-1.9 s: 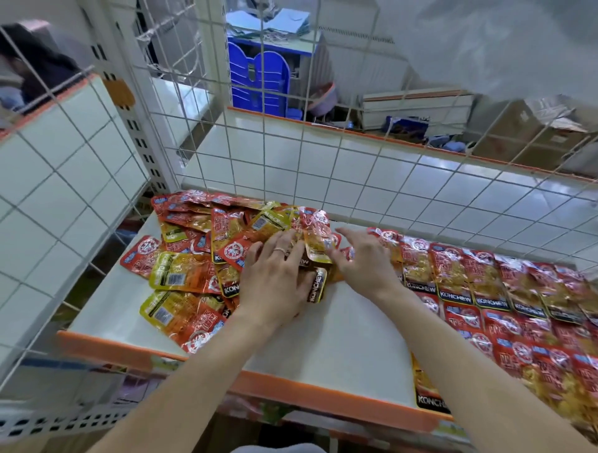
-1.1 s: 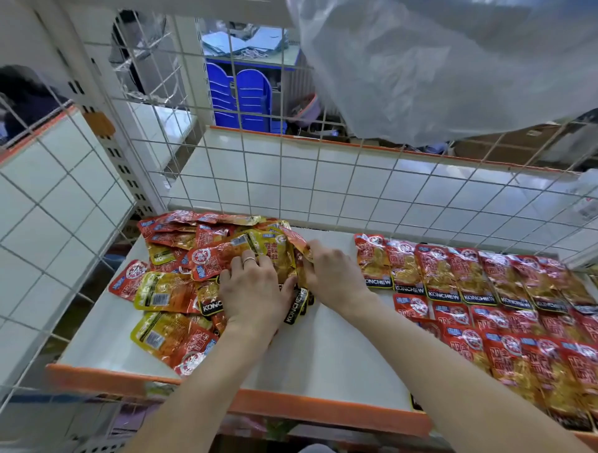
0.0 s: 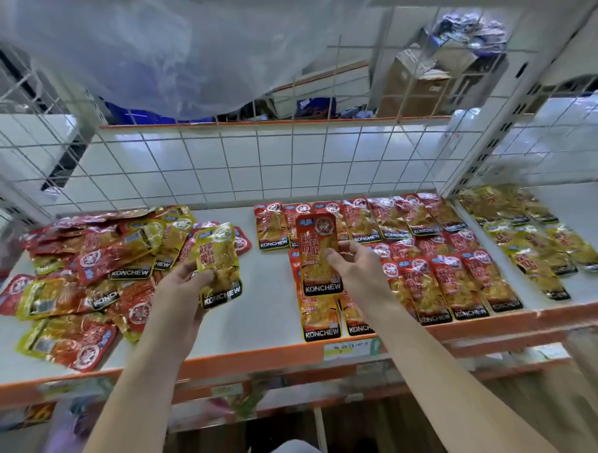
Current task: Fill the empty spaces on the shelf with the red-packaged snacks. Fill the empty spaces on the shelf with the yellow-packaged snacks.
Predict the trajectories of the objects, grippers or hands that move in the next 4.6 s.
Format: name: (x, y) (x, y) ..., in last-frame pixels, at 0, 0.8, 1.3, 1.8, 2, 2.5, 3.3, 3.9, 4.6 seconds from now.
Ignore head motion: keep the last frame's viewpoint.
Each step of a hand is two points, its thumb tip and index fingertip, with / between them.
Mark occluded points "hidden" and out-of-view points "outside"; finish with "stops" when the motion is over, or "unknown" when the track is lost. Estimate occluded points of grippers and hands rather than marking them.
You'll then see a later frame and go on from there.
red snack packet: (319, 254) (274, 257) (268, 261) (275, 259) stops
yellow snack packet: (217, 265) (219, 267) (216, 268) (219, 267) (258, 261) (444, 290) (544, 279) (552, 266) (543, 271)
left hand: (215, 273)/(217, 260) (220, 261)/(211, 248) (212, 264)/(209, 251) (215, 259)/(213, 248) (260, 255)/(259, 244) (476, 289)/(475, 280) (580, 271)/(575, 270) (586, 261)/(579, 273) (548, 262)/(525, 237)
right hand: (327, 247)/(324, 249) (279, 243)/(285, 243) (270, 253)/(286, 236) (273, 252)/(281, 231) (304, 251)/(310, 222) (532, 299)/(524, 254) outside outside (569, 279)/(550, 244)

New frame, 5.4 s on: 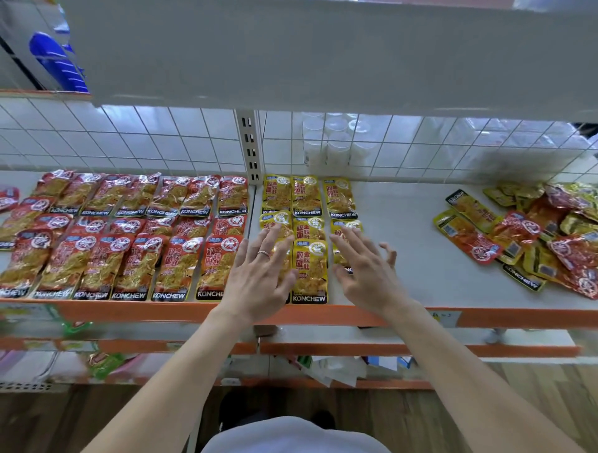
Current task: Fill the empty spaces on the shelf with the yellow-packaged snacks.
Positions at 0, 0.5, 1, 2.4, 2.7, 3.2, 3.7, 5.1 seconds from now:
red snack packet: hidden hidden hidden outside outside (546, 232) (525, 253) (276, 345)
red snack packet: hidden hidden hidden outside outside outside (558, 227) (370, 283)
left hand: (296, 268)/(292, 232) (322, 281)/(316, 247) (334, 274)/(329, 244) outside/(596, 228) outside/(597, 239) (566, 239)/(538, 228) (526, 256)/(532, 254) (279, 329)/(275, 316)
right hand: (334, 264)/(330, 233) (340, 266)/(335, 237) (378, 268)/(375, 238) outside outside outside (567, 219)/(566, 211) (368, 302)/(387, 289)

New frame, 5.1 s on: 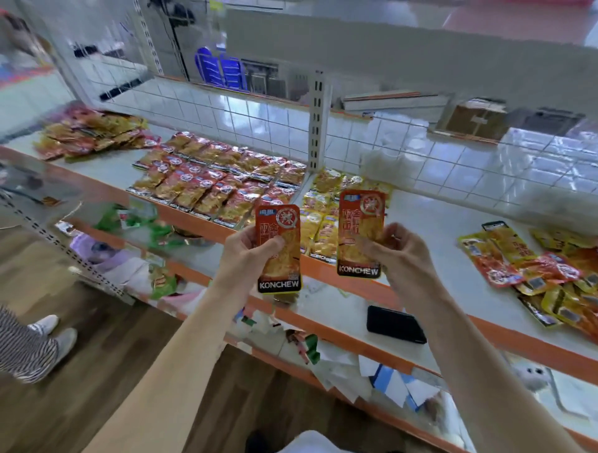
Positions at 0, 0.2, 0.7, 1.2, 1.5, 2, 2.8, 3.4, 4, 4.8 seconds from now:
red snack packet: (278, 248) (238, 242) (181, 230) (130, 197) (109, 168) (111, 156) (134, 171) (139, 177) (136, 182) (136, 182)
red snack packet: (361, 234) (307, 235) (233, 228) (175, 196) (162, 173) (155, 155) (162, 162) (157, 156) (164, 138) (168, 140)
left hand: (284, 240)/(284, 230) (245, 235)/(244, 224) (185, 223)/(185, 213) (134, 192)/(131, 184) (112, 160)/(111, 158) (113, 149)/(111, 144) (135, 162)/(132, 164) (139, 166)/(142, 157) (143, 141)/(154, 131) (117, 149)/(127, 144)
right hand: (354, 245)/(371, 240) (297, 244)/(310, 221) (230, 231)/(231, 223) (171, 195)/(172, 188) (157, 167)/(161, 164) (151, 149)/(154, 147) (153, 153)/(163, 156) (151, 147)/(156, 145) (153, 127)/(165, 128) (161, 129)/(169, 134)

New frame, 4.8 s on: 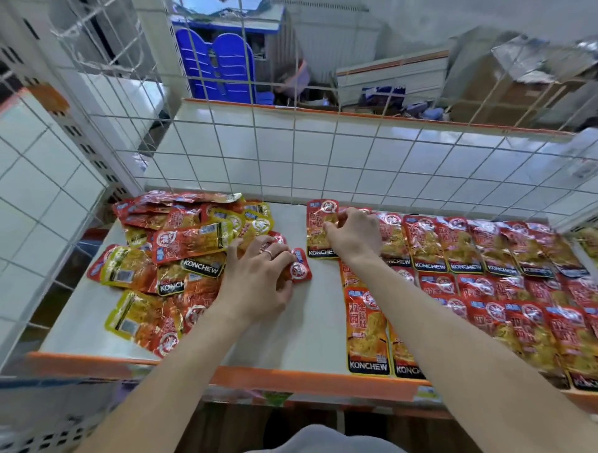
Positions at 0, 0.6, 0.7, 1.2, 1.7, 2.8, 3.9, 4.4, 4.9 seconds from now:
red snack packet: (192, 242) (192, 242) (192, 242) (200, 240) (211, 232) (291, 267) (325, 265) stops
red snack packet: (295, 266) (295, 266) (295, 266) (289, 266) (291, 267) (375, 275) (386, 290) (379, 299) (357, 320)
left hand: (289, 282)/(290, 263) (288, 284)/(290, 258) (290, 286)/(291, 260) (199, 264)/(191, 229) (187, 244)/(184, 238) (298, 263)/(294, 247) (329, 257)/(315, 233) (325, 253)/(319, 240) (323, 251)/(320, 244)
right hand: (326, 220)/(338, 223) (314, 239)/(322, 219) (312, 240)/(322, 217) (283, 265)/(311, 258) (280, 275)/(299, 274) (384, 273)/(385, 255) (394, 283)/(397, 266) (388, 292)/(389, 275) (365, 308)/(367, 297)

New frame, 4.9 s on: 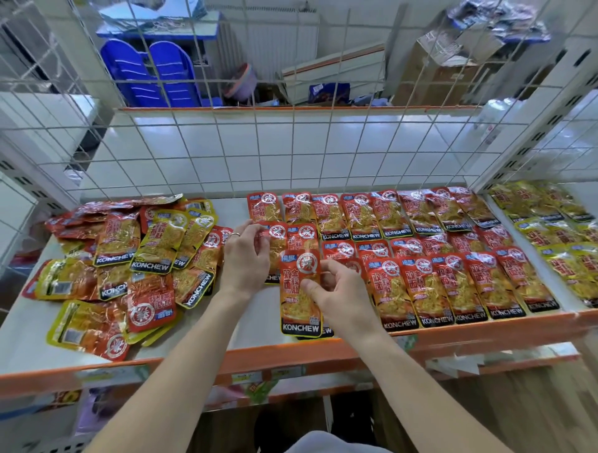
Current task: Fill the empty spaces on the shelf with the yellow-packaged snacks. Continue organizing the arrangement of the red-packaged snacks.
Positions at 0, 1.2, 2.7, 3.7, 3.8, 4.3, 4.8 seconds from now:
red snack packet: (300, 292) (262, 304) hidden hidden hidden hidden hidden
left hand: (264, 236)/(262, 230) (235, 283)/(241, 275) outside outside outside outside outside
right hand: (301, 279)/(302, 268) (271, 282)/(286, 272) outside outside outside outside outside

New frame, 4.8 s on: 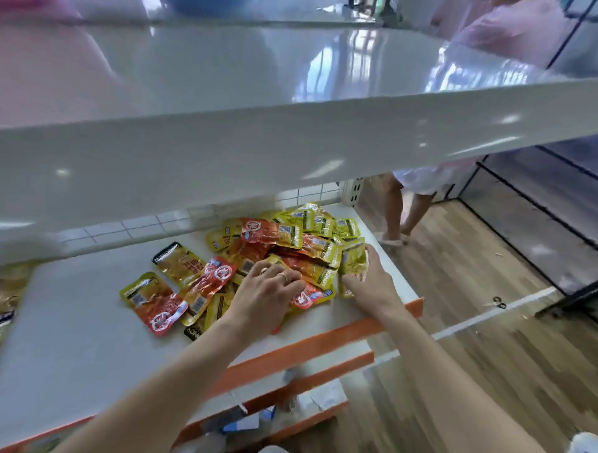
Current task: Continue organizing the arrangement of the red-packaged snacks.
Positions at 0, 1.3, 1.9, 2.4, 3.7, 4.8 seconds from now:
red snack packet: (299, 270) (181, 312) outside outside outside outside
yellow snack packet: (352, 266) (237, 301) (34, 382) outside outside outside
left hand: (285, 297)/(300, 289) (171, 309)/(167, 296) outside outside outside outside
right hand: (345, 278)/(359, 248) (243, 289)/(238, 300) (84, 349)/(74, 350) outside outside outside

